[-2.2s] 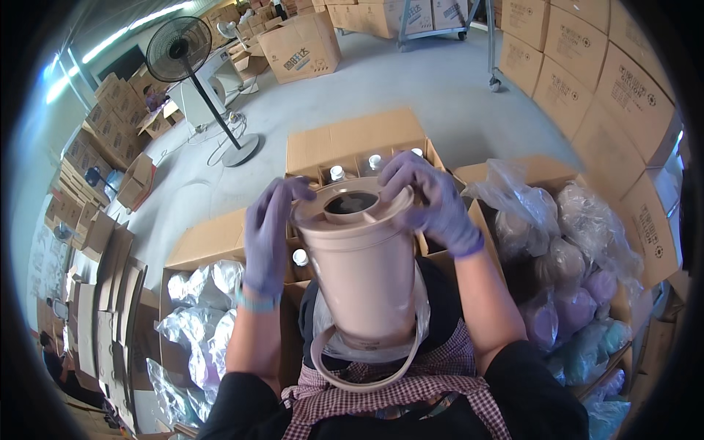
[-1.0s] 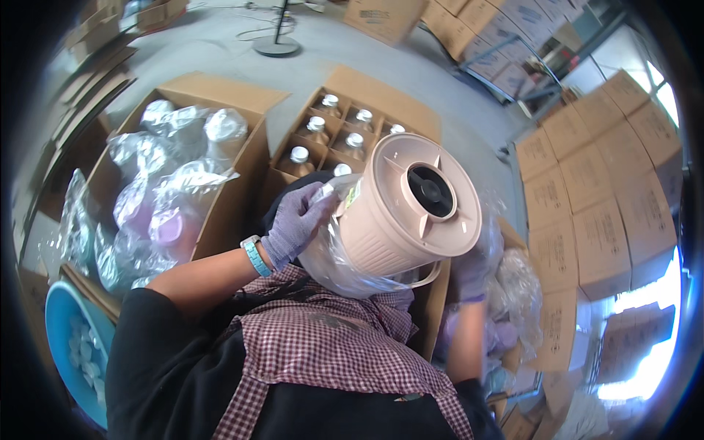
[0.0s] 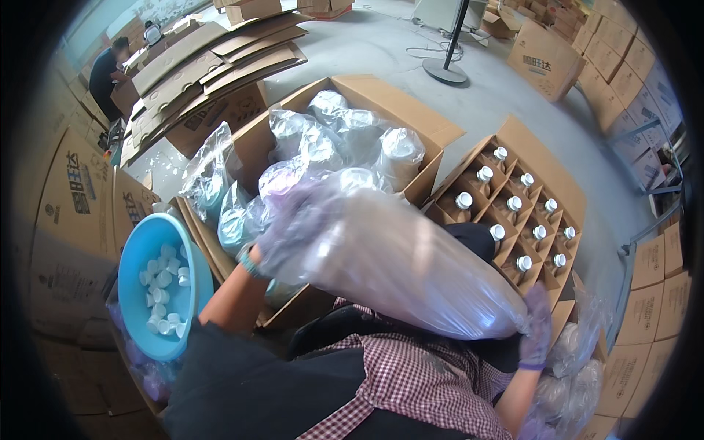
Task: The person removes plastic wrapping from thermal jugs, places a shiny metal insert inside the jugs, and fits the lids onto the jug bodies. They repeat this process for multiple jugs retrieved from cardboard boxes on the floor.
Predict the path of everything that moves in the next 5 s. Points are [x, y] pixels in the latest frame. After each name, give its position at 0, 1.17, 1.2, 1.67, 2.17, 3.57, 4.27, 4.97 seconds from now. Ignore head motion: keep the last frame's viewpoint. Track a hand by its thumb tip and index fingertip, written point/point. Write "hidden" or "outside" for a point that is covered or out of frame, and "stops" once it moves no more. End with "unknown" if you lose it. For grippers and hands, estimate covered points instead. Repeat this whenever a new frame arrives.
pink thermal jug: [407, 269] [261, 156] stops
clear plastic jug bag: [407, 269] [261, 156] stops
white thermal jug: [357, 183] [357, 183] [357, 183] [356, 176] [525, 240] [550, 252] [523, 277] [523, 273]
clear plastic jug bag: [357, 180] [357, 180] [357, 180] [356, 176] [528, 242] [508, 326] stops
white round lid: hidden hidden hidden hidden hidden [571, 223] [608, 238] [545, 93]
shiny metal insert: [520, 267] [520, 267] [520, 267] [520, 267] [520, 267] [520, 267] [520, 267] [560, 256]
left hand: [345, 213]/[349, 199] [282, 152]/[276, 142] [299, 156]/[297, 147] [324, 184]/[325, 176] [427, 243]/[449, 204] [571, 318]/[609, 277] [590, 279]/[612, 212] [548, 121]/[566, 125]
right hand: [541, 311]/[533, 290] [475, 205]/[468, 193] [482, 213]/[475, 201] [502, 241]/[491, 226] [544, 229]/[551, 206] [571, 209]/[563, 200] [551, 198]/[539, 182] [571, 225]/[578, 220]

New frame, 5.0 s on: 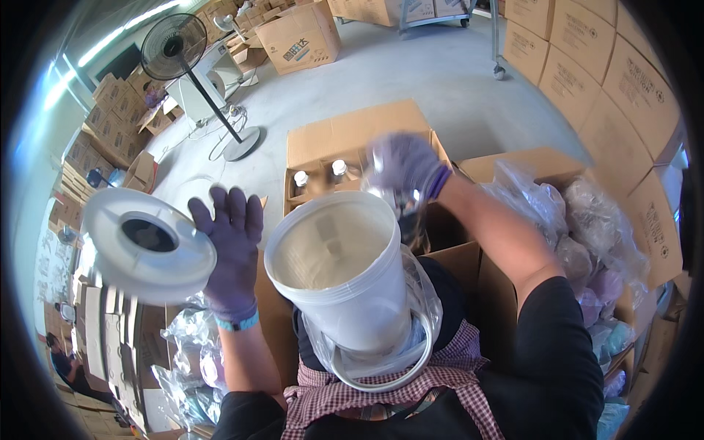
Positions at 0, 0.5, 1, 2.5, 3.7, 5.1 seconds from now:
white thermal jug: [352, 291] [352, 291] [362, 295] [361, 287] [359, 291] [365, 283]
white round lid: [148, 242] [151, 215] [254, 295] [335, 220] [339, 216] [357, 217]
shiny metal insert: [398, 209] [241, 161] [341, 249] hidden hidden hidden
left hand: [183, 233]/[198, 201] [203, 182]/[184, 149] [282, 261]/[294, 241] [253, 212]/[307, 201] [290, 236]/[307, 227] [373, 229]/[363, 206]
right hand: [374, 178]/[379, 161] [337, 239]/[350, 130] [345, 226]/[325, 184] [396, 262]/[380, 212] [379, 230]/[372, 197] [384, 199]/[383, 196]

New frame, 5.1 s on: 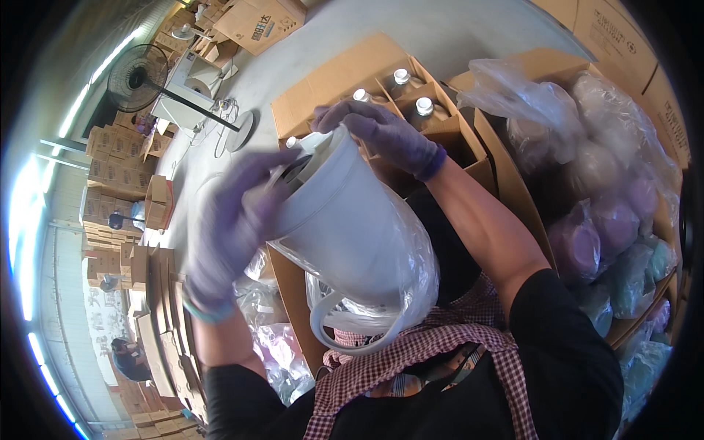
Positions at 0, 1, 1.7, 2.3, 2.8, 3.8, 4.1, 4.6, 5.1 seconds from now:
white thermal jug: [347, 236] [350, 254] [346, 247] [366, 258] [410, 267] [406, 296] [324, 263] [295, 299] [293, 323]
clear plastic jug bag: [396, 286] [396, 286] [396, 286] [396, 286] [408, 315] [425, 306] [366, 309] [351, 312] [324, 297]
white round lid: [303, 170] [292, 190] [295, 178] [321, 182] [366, 236] [473, 241] [245, 266] [226, 312] [230, 346]
left hand: [303, 180]/[306, 158] [282, 241]/[286, 205] [256, 161]/[281, 163] [257, 193]/[290, 183] [351, 227]/[361, 211] [494, 373]/[514, 331] [279, 297]/[303, 270] [269, 301]/[285, 275] [263, 326]/[273, 299]
right hand: [334, 141]/[335, 139] [337, 220]/[327, 175] [292, 219]/[293, 187] [359, 164]/[373, 158] [351, 244]/[421, 215] [425, 125]/[410, 152] [311, 304]/[283, 274] [352, 302]/[344, 272] [338, 316]/[333, 306]

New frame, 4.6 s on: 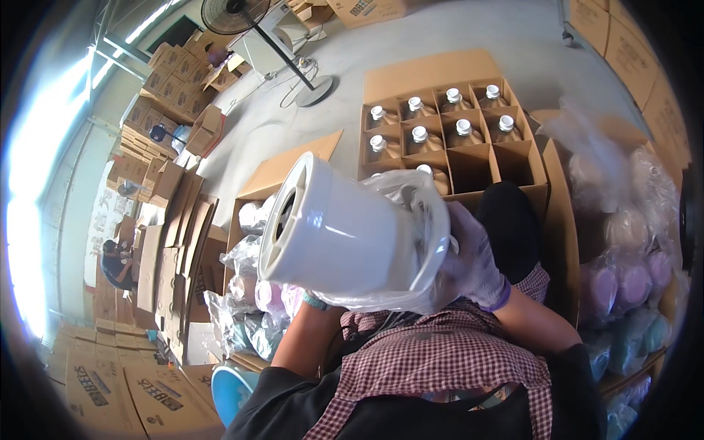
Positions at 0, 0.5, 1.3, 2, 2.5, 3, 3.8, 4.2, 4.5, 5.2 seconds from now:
white thermal jug: [352, 236] [344, 257] [383, 230] [370, 269] [404, 228] [657, 250] [596, 235] stops
clear plastic jug bag: [407, 264] [393, 239] [402, 221] [370, 269] [407, 229] [657, 250] [596, 235] stops
white round lid: [286, 218] [279, 249] [366, 213] hidden hidden hidden hidden hidden hidden hidden
pink thermal jug: [611, 169] [611, 169] [611, 169] [611, 169] [611, 169] [611, 169] [611, 169] [611, 169] [624, 159] [454, 134]
loose clear plastic bag: [583, 137] [583, 137] [583, 137] [583, 137] [583, 137] [583, 137] [583, 137] [583, 137] [583, 137] [646, 179]
left hand: [329, 227]/[352, 211] [315, 247]/[333, 227] [295, 247]/[290, 205] [301, 248]/[291, 233] [317, 205]/[305, 187] [449, 211]/[453, 187] [307, 209]/[306, 201] [340, 221]/[338, 211] [349, 223]/[350, 220] [392, 152]/[441, 138]
right hand: [426, 246]/[429, 216] [419, 249]/[421, 235] [493, 189]/[477, 157] [484, 251]/[496, 226] [445, 263]/[443, 244] [649, 296]/[652, 280] [617, 199]/[615, 201] [605, 202]/[610, 201] [624, 204]/[635, 197] [543, 239]/[539, 198]

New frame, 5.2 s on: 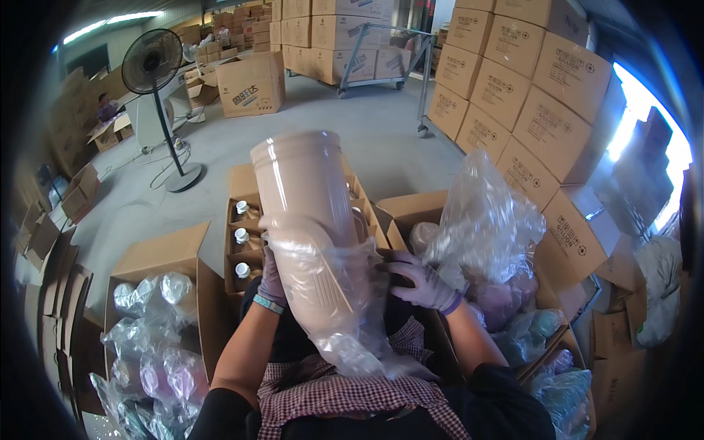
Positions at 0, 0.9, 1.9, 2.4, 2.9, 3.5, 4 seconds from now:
shiny metal insert: hidden hidden hidden hidden hidden [232, 163] [283, 212]
pink thermal jug: [310, 225] [286, 278] [305, 266] [294, 278] [292, 280] [292, 280] [303, 274]
pink round lid: [295, 143] [258, 234] [292, 217] [256, 192] [213, 191] [139, 223] [240, 249]
clear plastic jug bag: [341, 308] [314, 313] [312, 330] stops
loose clear plastic bag: [484, 225] [514, 332] [501, 307] stops
left hand: [260, 242]/[299, 229] [259, 302]/[239, 272] [217, 204]/[237, 186] [241, 197]/[229, 167] [209, 204]/[231, 196] [156, 222]/[167, 189] [235, 242]/[246, 226]
right hand: [395, 294]/[384, 265] [484, 276]/[514, 255] [340, 228]/[351, 189] [290, 206]/[262, 207] [286, 287]/[280, 276] [287, 180]/[302, 122] [316, 202]/[306, 171]

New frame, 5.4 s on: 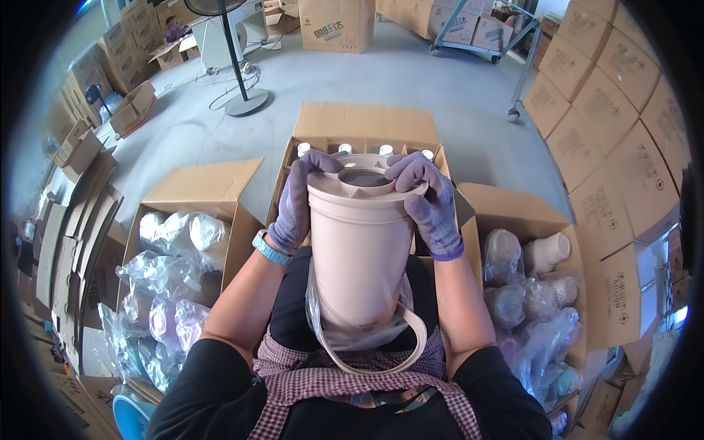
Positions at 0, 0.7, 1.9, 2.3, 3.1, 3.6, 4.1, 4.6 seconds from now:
pink thermal jug: [361, 258] [358, 260] [372, 272] [375, 271] [358, 269] [375, 342] [419, 287] [371, 394]
pink round lid: [364, 179] [363, 190] [400, 205] [400, 202] [377, 193] [429, 385] [468, 262] outside
clear plastic jug bag: [357, 330] [357, 330] [357, 330] [357, 330] [357, 330] [325, 358] [362, 362] outside
left hand: [296, 155]/[331, 170] [318, 161]/[328, 182] [393, 250]/[375, 207] [388, 235]/[367, 204] [307, 151]/[315, 183] [398, 273]/[405, 276] [347, 353]/[338, 325] [270, 366]/[270, 352]
right hand: [398, 205]/[402, 189] [409, 185]/[400, 194] [438, 239]/[417, 204] [430, 233]/[415, 201] [396, 201]/[411, 209] [431, 400]/[457, 364] [459, 291]/[461, 267] [534, 416]/[546, 394]

